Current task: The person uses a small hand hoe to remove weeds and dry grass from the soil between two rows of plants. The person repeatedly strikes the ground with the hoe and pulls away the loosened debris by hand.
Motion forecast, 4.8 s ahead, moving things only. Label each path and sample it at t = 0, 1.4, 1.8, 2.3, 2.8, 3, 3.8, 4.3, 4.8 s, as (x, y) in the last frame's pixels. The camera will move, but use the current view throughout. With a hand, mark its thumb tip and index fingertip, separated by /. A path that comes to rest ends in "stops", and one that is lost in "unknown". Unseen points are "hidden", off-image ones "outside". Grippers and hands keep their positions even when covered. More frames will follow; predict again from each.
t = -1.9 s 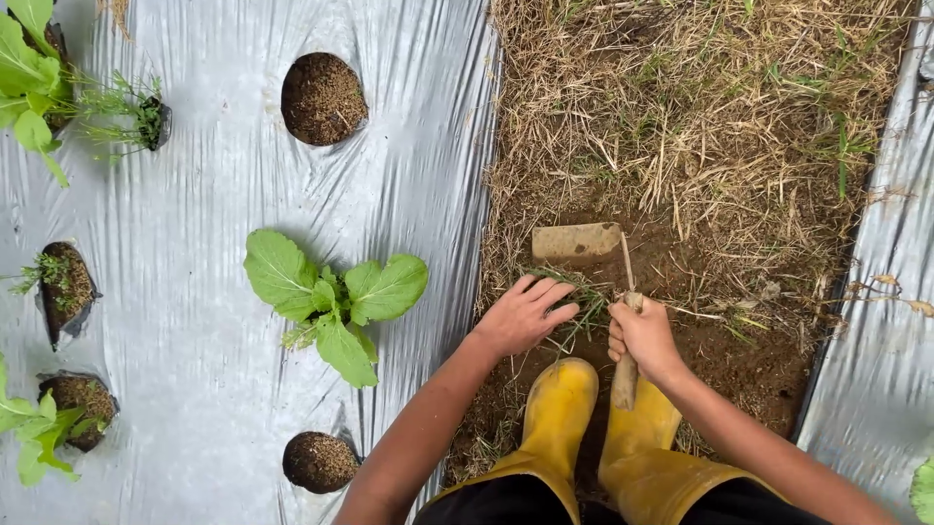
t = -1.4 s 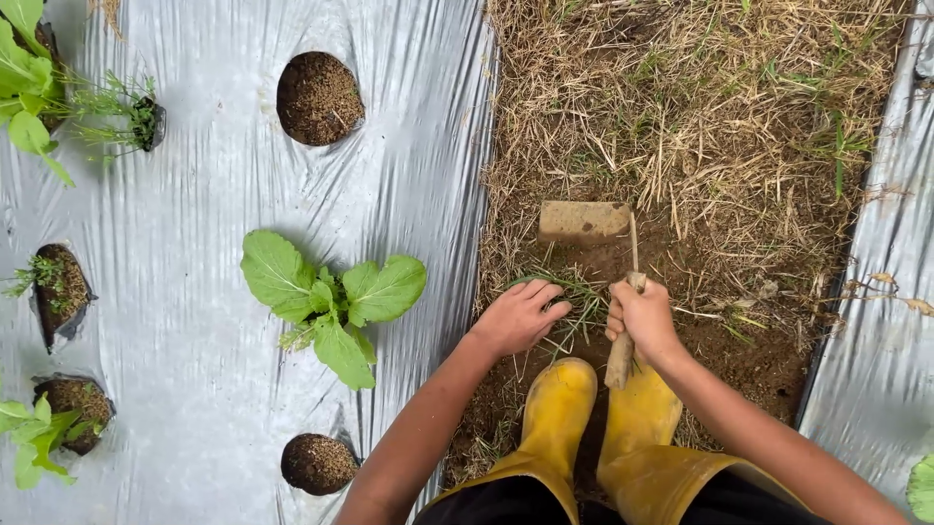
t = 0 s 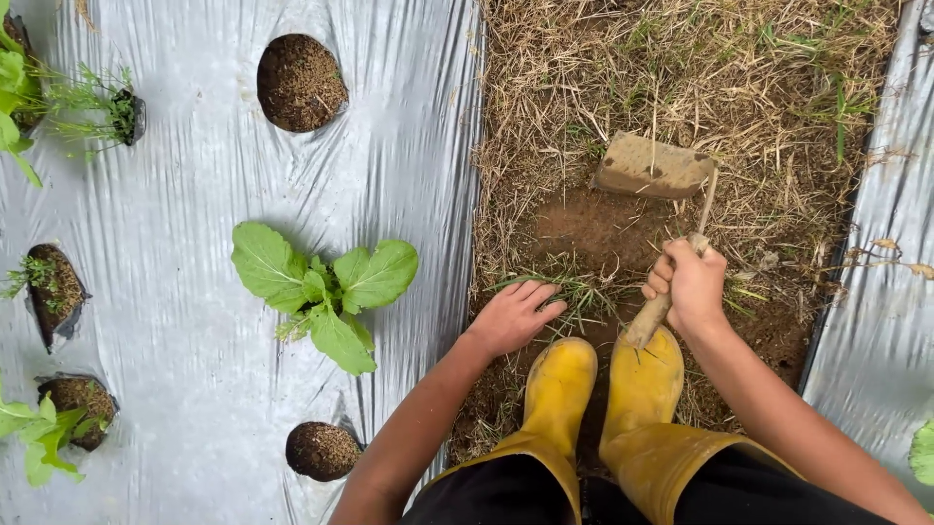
small hand hoe with wooden handle: (705, 216) (691, 285) (817, 275) (780, 287) (676, 225) (612, 288) (619, 298) (653, 284) (655, 285)
clump of green weeds and dry grass: (572, 296) (594, 296) (563, 288) (540, 305) (540, 330) (530, 334) (515, 347) (524, 350) (523, 338)
left hand: (549, 314)/(560, 305) (588, 325)/(599, 295) (611, 329)/(634, 301) (578, 320)/(590, 311) (560, 331)/(566, 307) (555, 333)/(558, 310) (556, 331)/(576, 298) (548, 330)/(560, 312) (566, 318)/(560, 298)
right hand: (668, 245)/(672, 258) (664, 320)/(662, 330) (761, 286)/(759, 299) (727, 308)/(726, 315) (640, 255)/(644, 266) (603, 324)/(606, 333) (604, 331)/(616, 339) (628, 315)/(638, 323) (643, 307)/(636, 305)

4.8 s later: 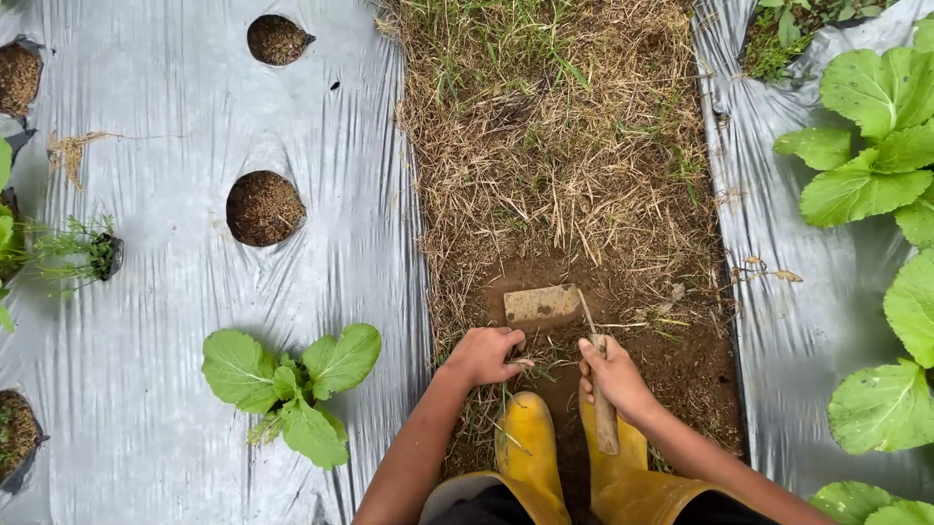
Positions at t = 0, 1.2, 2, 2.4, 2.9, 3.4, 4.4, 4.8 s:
small hand hoe with wooden handle: (591, 324) (541, 267) (516, 241) (527, 236) (514, 264) (534, 269) (530, 286) (533, 263)
clump of green weeds and dry grass: (489, 394) (478, 364) (475, 357) (473, 358) (488, 367) (481, 371) (480, 383) (483, 386)
left hand: (525, 370)/(517, 353) (447, 309)/(442, 282) (453, 325)/(458, 315) (461, 338)/(468, 331) (476, 356)/(484, 345) (477, 359)/(474, 346) (475, 371)/(473, 363) (482, 381)/(477, 374)
right hand: (586, 344)/(582, 346) (535, 285)/(540, 298) (504, 263)/(511, 284) (513, 260)/(519, 275) (509, 293)/(515, 303) (526, 300)/(533, 309) (521, 319)/(529, 327) (522, 295)/(525, 302)

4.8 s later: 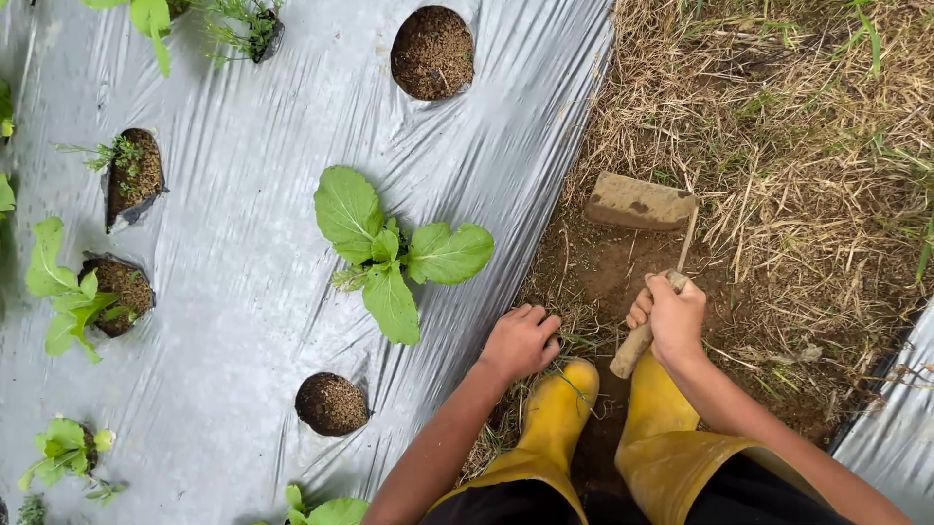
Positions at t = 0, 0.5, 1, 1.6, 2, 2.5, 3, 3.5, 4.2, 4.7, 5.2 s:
small hand hoe with wooden handle: (684, 252) (660, 272) (657, 279) (689, 258) (680, 262) (737, 239) (696, 258) (689, 271) (651, 309) (701, 270) (689, 291)
clump of green weeds and dry grass: (562, 346) (546, 360) (535, 381) (516, 404) stops
left hand: (556, 336)/(554, 327) (560, 348)/(538, 346) (538, 355)/(524, 364) (547, 330)/(552, 323) (544, 341)/(546, 332) (547, 339)/(546, 323) (550, 332)/(547, 321) (570, 323)/(566, 309) (572, 324)/(571, 308) (572, 342)/(566, 333) (577, 358)/(558, 350)
right hand: (649, 278)/(651, 288) (633, 299)/(640, 310) (632, 308)/(642, 318) (652, 283)/(660, 295) (646, 285)/(653, 298) (691, 256)/(699, 274) (661, 284)/(666, 297) (656, 297)/(660, 310) (632, 341)/(640, 355) (666, 297)/(670, 309) (659, 314)/(662, 327)

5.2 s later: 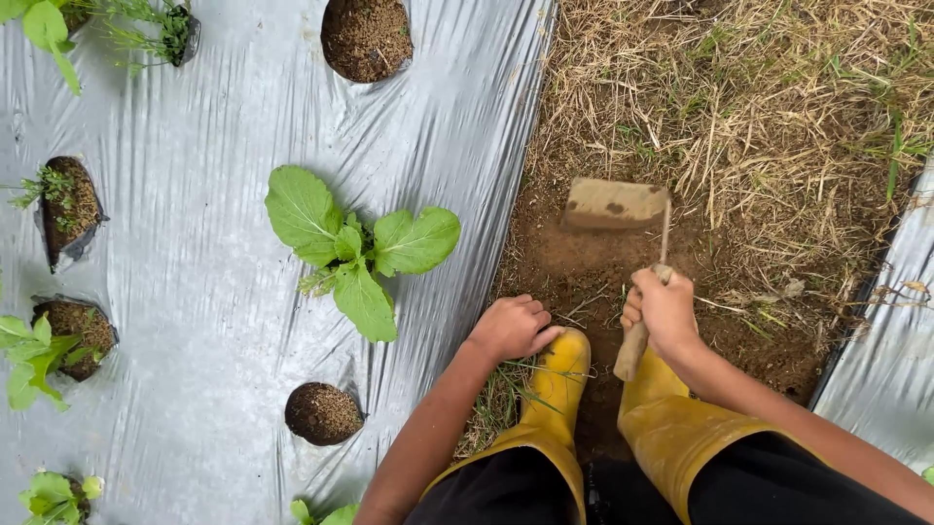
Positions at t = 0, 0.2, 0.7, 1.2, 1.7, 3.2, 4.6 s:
small hand hoe with wooden handle: (664, 245) (641, 256) (712, 243) (785, 277) (757, 330) (757, 316) (801, 304)
left hand: (563, 330)/(543, 325) (563, 331)/(545, 325) (606, 318)/(590, 308) (633, 293)/(625, 285) (635, 301)/(615, 297) (633, 327)/(624, 313) (613, 337)/(588, 332)
right hand: (637, 274)/(641, 286) (621, 289)/(628, 300) (676, 270)/(682, 282) (734, 294)/(739, 307) (716, 345)/(720, 358) (716, 334)/(719, 348) (748, 314)/(753, 328)

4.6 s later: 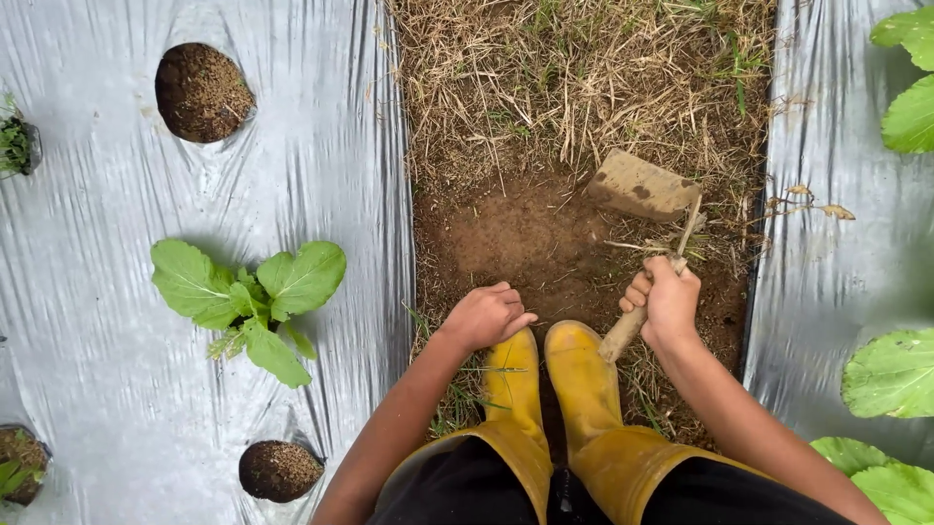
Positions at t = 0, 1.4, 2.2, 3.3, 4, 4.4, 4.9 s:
small hand hoe with wooden handle: (686, 238) (699, 269) (711, 194) (722, 241) (894, 283) (878, 270) (815, 253)
left hand: (534, 317)/(513, 318) (566, 294)/(566, 281) (564, 301)/(568, 281) (660, 322)/(656, 308) (733, 227)/(781, 218) (734, 211)/(751, 203) (712, 215)/(714, 215)
right hand: (645, 260)/(651, 273) (668, 292)/(670, 303) (682, 216)/(681, 231) (707, 263)/(702, 281) (831, 303)/(826, 316) (817, 293)/(815, 306) (770, 287)/(777, 300)

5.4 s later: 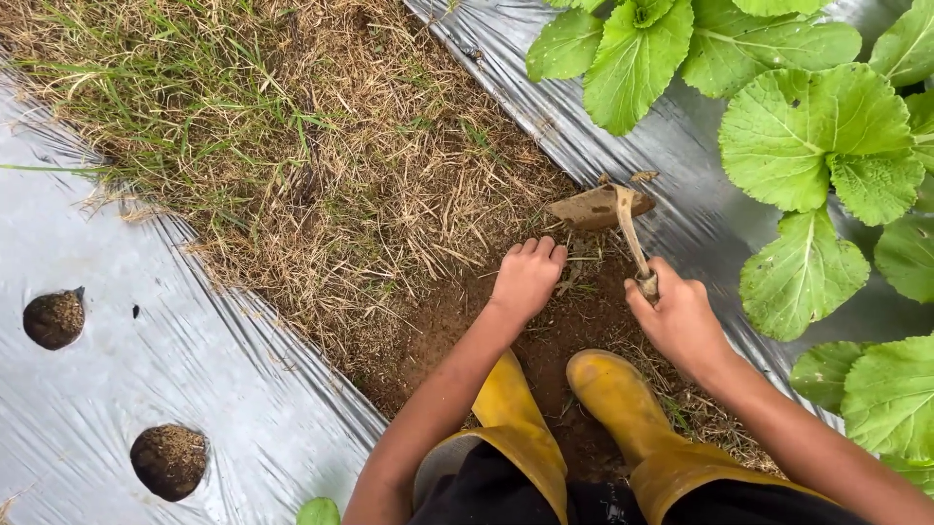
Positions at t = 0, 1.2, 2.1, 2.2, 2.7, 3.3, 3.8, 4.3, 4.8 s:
small hand hoe with wooden handle: (632, 238) (643, 236) (629, 250) (640, 240) (639, 216) (591, 205) (609, 205) (608, 200) (603, 195)
left hand: (558, 256)/(558, 254) (574, 253)/(587, 244) (590, 257)/(573, 241) (587, 257)/(571, 244) (570, 227)/(547, 218) (568, 234)/(556, 234) (556, 237)/(556, 206) (554, 234)/(556, 238) (558, 241)/(559, 245)
right hand: (625, 291)/(637, 295) (642, 286)/(650, 288) (627, 302)/(637, 298) (635, 291)/(645, 294) (624, 271)/(638, 280) (591, 251)/(600, 250) (606, 257)/(617, 252) (607, 252)/(618, 248) (597, 251)/(613, 246)

